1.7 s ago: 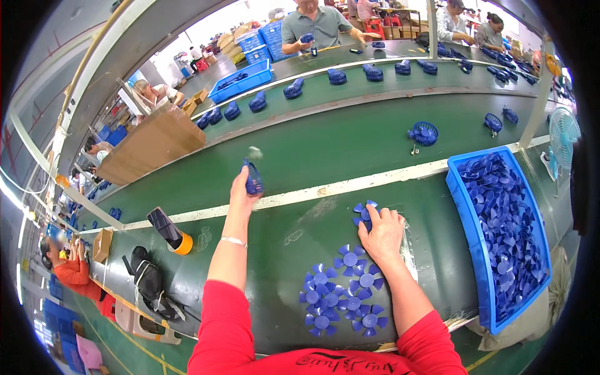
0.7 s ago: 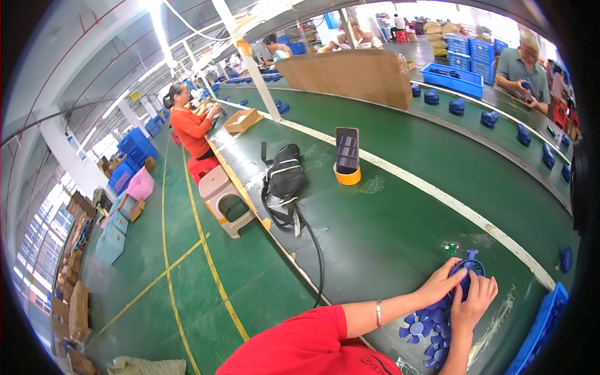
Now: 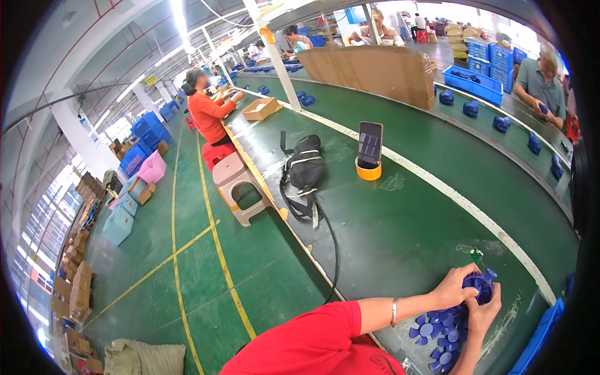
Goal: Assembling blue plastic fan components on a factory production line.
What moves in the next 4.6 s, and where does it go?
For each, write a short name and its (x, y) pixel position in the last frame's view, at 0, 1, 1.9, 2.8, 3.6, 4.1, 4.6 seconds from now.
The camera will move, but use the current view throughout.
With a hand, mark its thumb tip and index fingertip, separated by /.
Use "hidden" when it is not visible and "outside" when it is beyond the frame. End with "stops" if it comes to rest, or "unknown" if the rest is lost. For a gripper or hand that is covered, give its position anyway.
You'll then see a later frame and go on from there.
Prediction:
blue plastic fan blade: hidden (477, 302) (498, 292) (499, 286) (503, 289) (484, 281) (503, 291)
small pile of blue fan blades: (442, 333) (442, 333) (451, 333) (479, 304) (475, 306) (464, 310) (469, 305)
left hand: (473, 292)/(477, 274) (464, 267)/(463, 264) (443, 343)/(466, 308) (471, 325)/(488, 292) (479, 274)/(483, 261) (475, 278)/(478, 273) (466, 251)/(455, 258)
right hand: (469, 295)/(484, 289) (472, 308)/(485, 294) (492, 296)/(503, 295) (497, 285)/(502, 281) (501, 286)/(507, 284) (483, 285)/(492, 281) (498, 293)/(508, 291)

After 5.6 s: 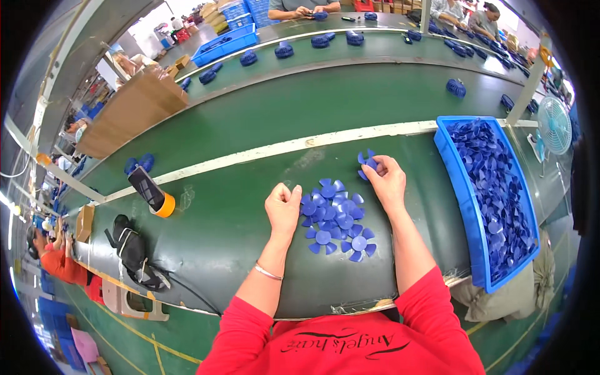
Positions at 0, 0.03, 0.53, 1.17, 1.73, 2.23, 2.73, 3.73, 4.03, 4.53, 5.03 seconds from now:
blue fan housing with circuit board: (147, 162) (147, 162) (147, 162) (147, 162) (147, 162) (147, 162) (147, 162) (147, 162) (147, 162) (147, 162) (237, 128)
blue plastic fan blade: (369, 164) (372, 166) (374, 167) (373, 167) (371, 168) (371, 169) (371, 169) (369, 171) (369, 171) (369, 172) (362, 174)
left hand: (299, 187)/(289, 203) (301, 187)/(290, 203) (309, 188)/(299, 202) stops

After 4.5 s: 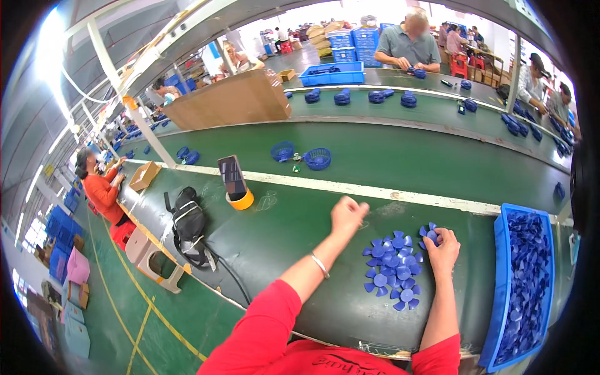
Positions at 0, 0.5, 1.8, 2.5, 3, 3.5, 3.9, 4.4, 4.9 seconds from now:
blue fan housing with circuit board: (318, 158) (333, 159) (428, 240) (436, 229) (496, 152) stops
blue fan housing with circuit board: (282, 151) (282, 151) (282, 151) (282, 151) (282, 151) (343, 158) (356, 177) (405, 229) (409, 241)
blue plastic fan blade: (430, 235) (425, 236) (406, 236) (415, 226) hidden hidden hidden hidden hidden
blue plastic fan blade: hidden hidden hidden hidden (392, 243) (391, 245) (404, 241) stops
left hand: (365, 205)/(357, 212) (323, 163)/(319, 177) (402, 237)/(397, 224) (404, 224)/(397, 212) (344, 169)/(340, 171) (343, 163)/(344, 167) (356, 183)/(355, 178) (392, 228)/(388, 218) (404, 244)/(398, 229)
right hand: (426, 242)/(435, 233) (422, 239)/(432, 232) (400, 245)/(419, 225) (413, 234)/(422, 232) (391, 255)/(395, 238) (388, 255)/(395, 240) (400, 248)/(410, 238) (404, 246)/(412, 229) (402, 252)/(418, 226)

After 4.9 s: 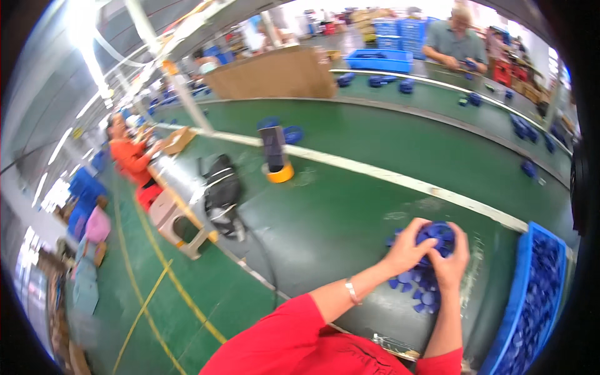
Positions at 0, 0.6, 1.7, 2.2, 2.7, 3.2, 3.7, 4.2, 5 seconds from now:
blue fan housing with circuit board: (436, 239) (422, 240) (485, 177) stops
blue fan housing with circuit board: (292, 135) (292, 135) (292, 135) (292, 135) (292, 135) (292, 135) (292, 135) (292, 135) (462, 217)
blue plastic fan blade: hidden hidden (443, 241) (440, 233) (458, 232) (438, 226) (444, 224) (453, 235) (447, 224)
small pile of blue fan blades: (418, 281) (418, 281) (416, 261) (421, 263) (425, 257) (415, 251) (415, 259) stops
left hand: (433, 241)/(430, 224) (422, 237)/(415, 212) (422, 270)/(426, 238) (418, 285)/(429, 244) (418, 276)/(427, 252) (418, 263)/(426, 233) (412, 209)/(412, 194) (352, 149)/(348, 155) (429, 196)/(424, 197)
right hand: (430, 248)/(449, 226) (418, 246)/(432, 239) (438, 244)/(445, 231) (436, 238)/(445, 232) (451, 238)/(462, 235) (432, 235)/(442, 227) (444, 231)/(447, 228) (447, 240)/(459, 232) (442, 235)/(456, 226)

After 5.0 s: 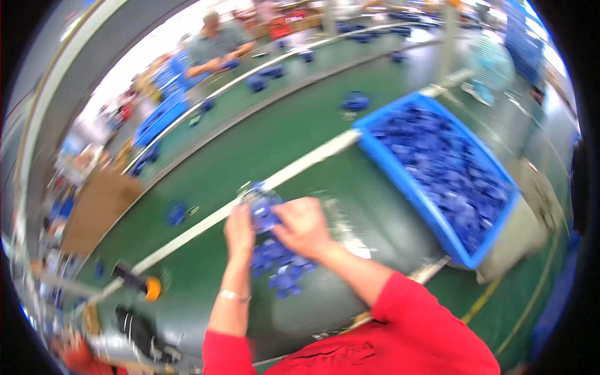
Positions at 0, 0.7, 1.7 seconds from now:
blue fan housing with circuit board: (263, 208) (274, 212) (283, 146)
left hand: (245, 206)/(247, 207) (261, 212)/(255, 206) (199, 206)/(194, 211)
right hand: (276, 227)/(278, 211) (267, 226)/(279, 194) (287, 240)/(278, 231)

